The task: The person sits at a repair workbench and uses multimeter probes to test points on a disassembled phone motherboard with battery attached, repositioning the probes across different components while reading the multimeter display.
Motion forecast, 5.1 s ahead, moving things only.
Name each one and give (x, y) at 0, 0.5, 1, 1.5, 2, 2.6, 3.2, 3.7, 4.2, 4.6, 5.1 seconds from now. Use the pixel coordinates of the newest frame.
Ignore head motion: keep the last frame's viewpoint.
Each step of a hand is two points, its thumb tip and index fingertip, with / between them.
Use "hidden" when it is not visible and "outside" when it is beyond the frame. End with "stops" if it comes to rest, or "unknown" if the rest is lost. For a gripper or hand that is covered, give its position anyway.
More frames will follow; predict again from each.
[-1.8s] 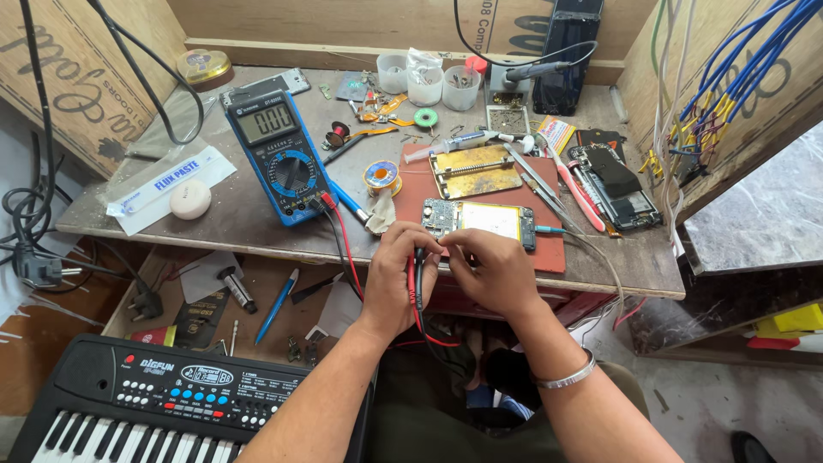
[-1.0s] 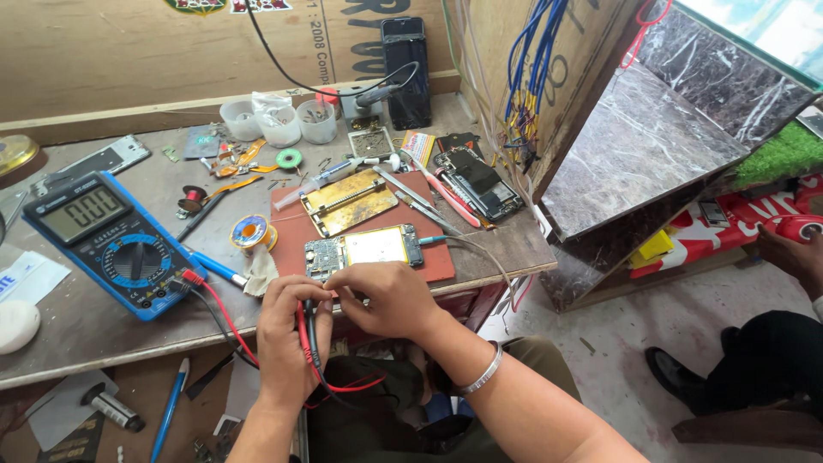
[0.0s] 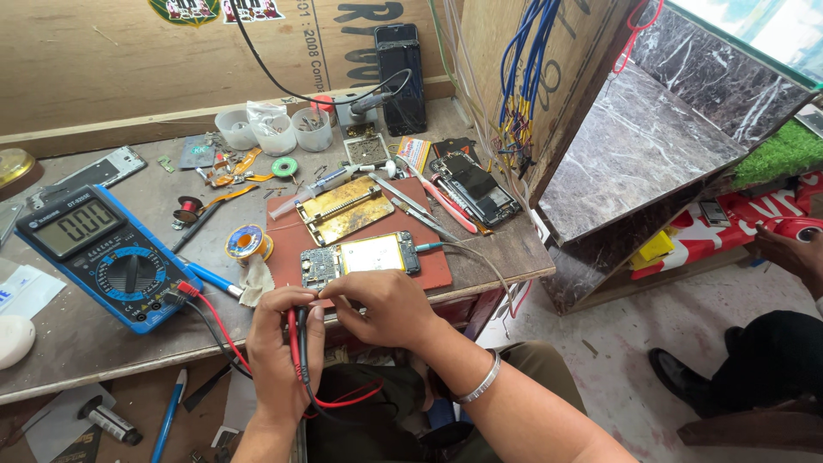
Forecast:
red multimeter probe: (293, 337) (308, 337) (322, 333) (308, 345) (270, 334) (275, 315) (259, 359) (259, 360) (263, 361) (262, 360) hidden
black multimeter probe: (302, 337) (317, 336) (331, 329) (319, 344) (273, 338) (264, 333) (272, 331) stops
left hand: (316, 309)/(305, 299) (332, 314)/(314, 298) (344, 317)/(333, 298) (339, 324)/(327, 303) (292, 322)/(262, 302) (276, 318)/(253, 308) (286, 314)/(260, 302) stops
right hand: (335, 302)/(326, 294) (341, 300)/(330, 282) (351, 300)/(332, 279) (337, 308)/(318, 289) (309, 310)/(296, 293) (304, 314)/(296, 299) (307, 315)/(300, 301) stops

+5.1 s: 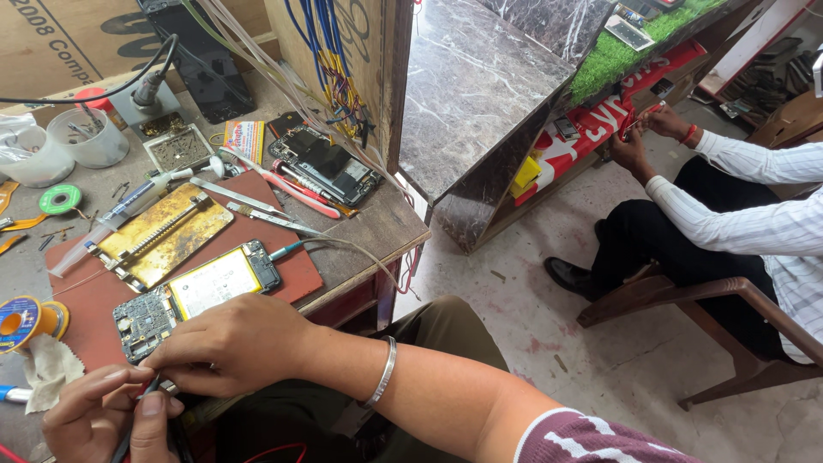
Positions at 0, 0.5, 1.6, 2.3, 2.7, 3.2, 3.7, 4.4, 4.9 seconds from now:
red multimeter probe: hidden hidden (187, 417) (182, 421) (165, 432) (192, 417) (223, 376) (208, 380) (88, 381)
black multimeter probe: (139, 412) (140, 420) (187, 395) (186, 374) (148, 395) (147, 373) (196, 363) (235, 330) (257, 283)
left hand: (150, 389)/(103, 383) (157, 389)/(110, 378) (213, 359)/(182, 344) (207, 369)/(191, 354) (171, 366)/(170, 356) (172, 360)/(140, 335) (208, 363)/(162, 310) (193, 390)/(182, 349) (90, 375)/(122, 333)
right hand: (174, 382)/(156, 368) (181, 380)/(164, 367) (222, 337)/(200, 331) (233, 320)/(210, 314) (229, 325)/(202, 299) (224, 338)/(185, 317) (225, 351)/(186, 355) (237, 345)/(248, 327) (271, 292)/(252, 277)

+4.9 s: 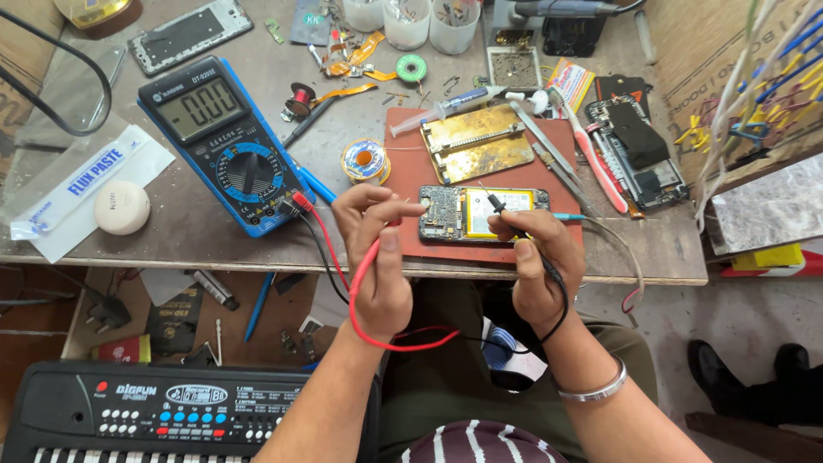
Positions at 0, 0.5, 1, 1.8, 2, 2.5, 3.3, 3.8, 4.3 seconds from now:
red multimeter probe: (388, 229) (409, 203) (406, 197) (415, 189) stops
black multimeter probe: (513, 224) (523, 219) (519, 214) (520, 206) (517, 209) (516, 215) (503, 219) stops
left hand: (396, 227)/(418, 207) (426, 195)/(428, 192) (424, 190)/(426, 188) (433, 186)/(435, 183) (433, 186)/(435, 183) stops
right hand: (521, 239)/(511, 216) (513, 227)/(521, 211) (510, 221)/(514, 205) (496, 202)/(499, 185) (494, 206)/(496, 193) (496, 211)/(498, 198) (484, 219)/(483, 206) stops

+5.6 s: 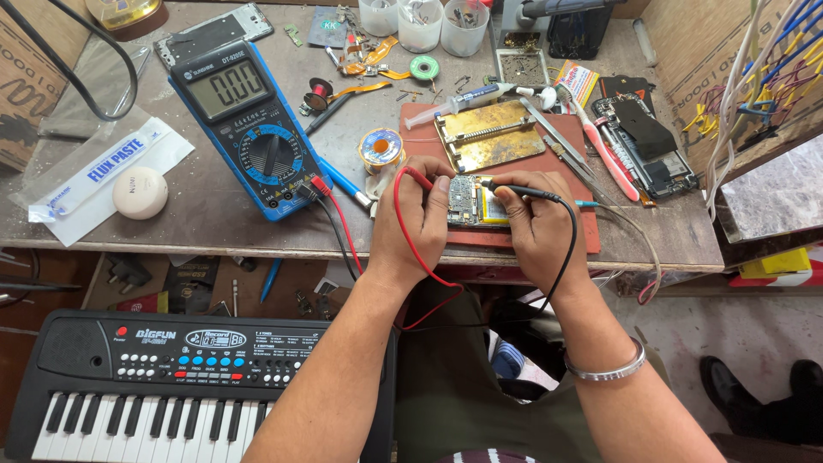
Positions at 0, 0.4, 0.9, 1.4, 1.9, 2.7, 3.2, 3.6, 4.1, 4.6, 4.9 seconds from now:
black multimeter probe: (519, 189) (519, 190) (518, 191) (518, 189) (516, 191) (515, 195) (513, 203) (517, 198) (516, 199) (515, 198) (520, 210)

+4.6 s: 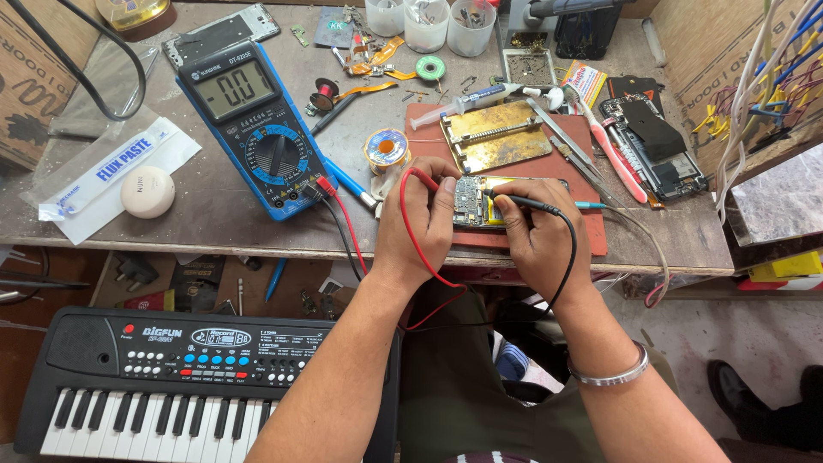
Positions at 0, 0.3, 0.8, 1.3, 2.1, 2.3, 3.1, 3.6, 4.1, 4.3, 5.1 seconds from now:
red multimeter probe: (428, 181) (436, 195) (472, 221) (485, 259) (589, 227) (599, 223) (576, 218) (548, 199) (536, 204) (537, 201) (525, 194)
black multimeter probe: (521, 199) (525, 211) (481, 236) (479, 218) (472, 257) (497, 266) (393, 172) (405, 178) stops
left hand: (447, 180)/(451, 177) (458, 184)/(460, 170) (484, 215)/(490, 180) (490, 249)/(490, 173) (476, 278)/(513, 237) (477, 291)/(522, 265) (392, 158)/(401, 154) (426, 167)/(433, 171) (430, 168)/(435, 170) stops
right hand: (499, 200)/(500, 189) (499, 204)/(501, 191) (494, 233)/(499, 203) (486, 254)/(474, 225) (595, 211)/(556, 202) (616, 212)/(569, 199) (570, 194)/(552, 189) (521, 195)/(522, 177) (509, 197)/(512, 184) (508, 196)/(513, 182) (502, 193)/(503, 186)

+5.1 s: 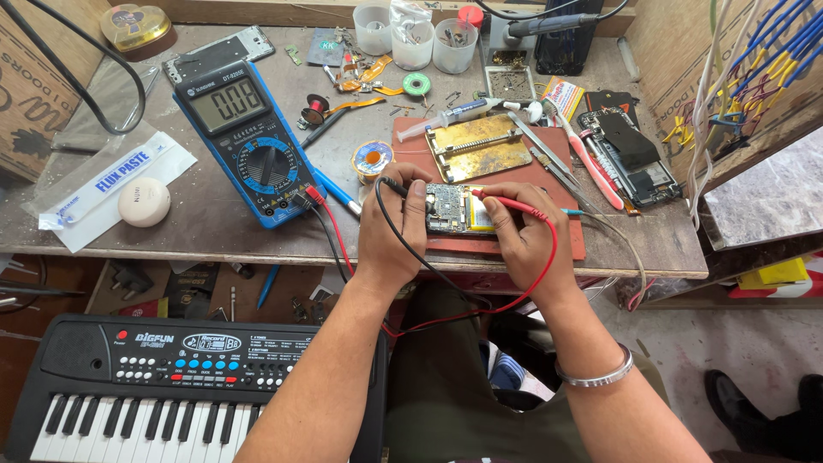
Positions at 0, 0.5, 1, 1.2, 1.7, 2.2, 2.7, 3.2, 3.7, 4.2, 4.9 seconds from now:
red multimeter probe: (508, 202) (504, 201) (504, 201) (504, 200) (503, 205) (499, 207) (495, 211) (494, 212) (496, 212) (498, 210) (506, 200)

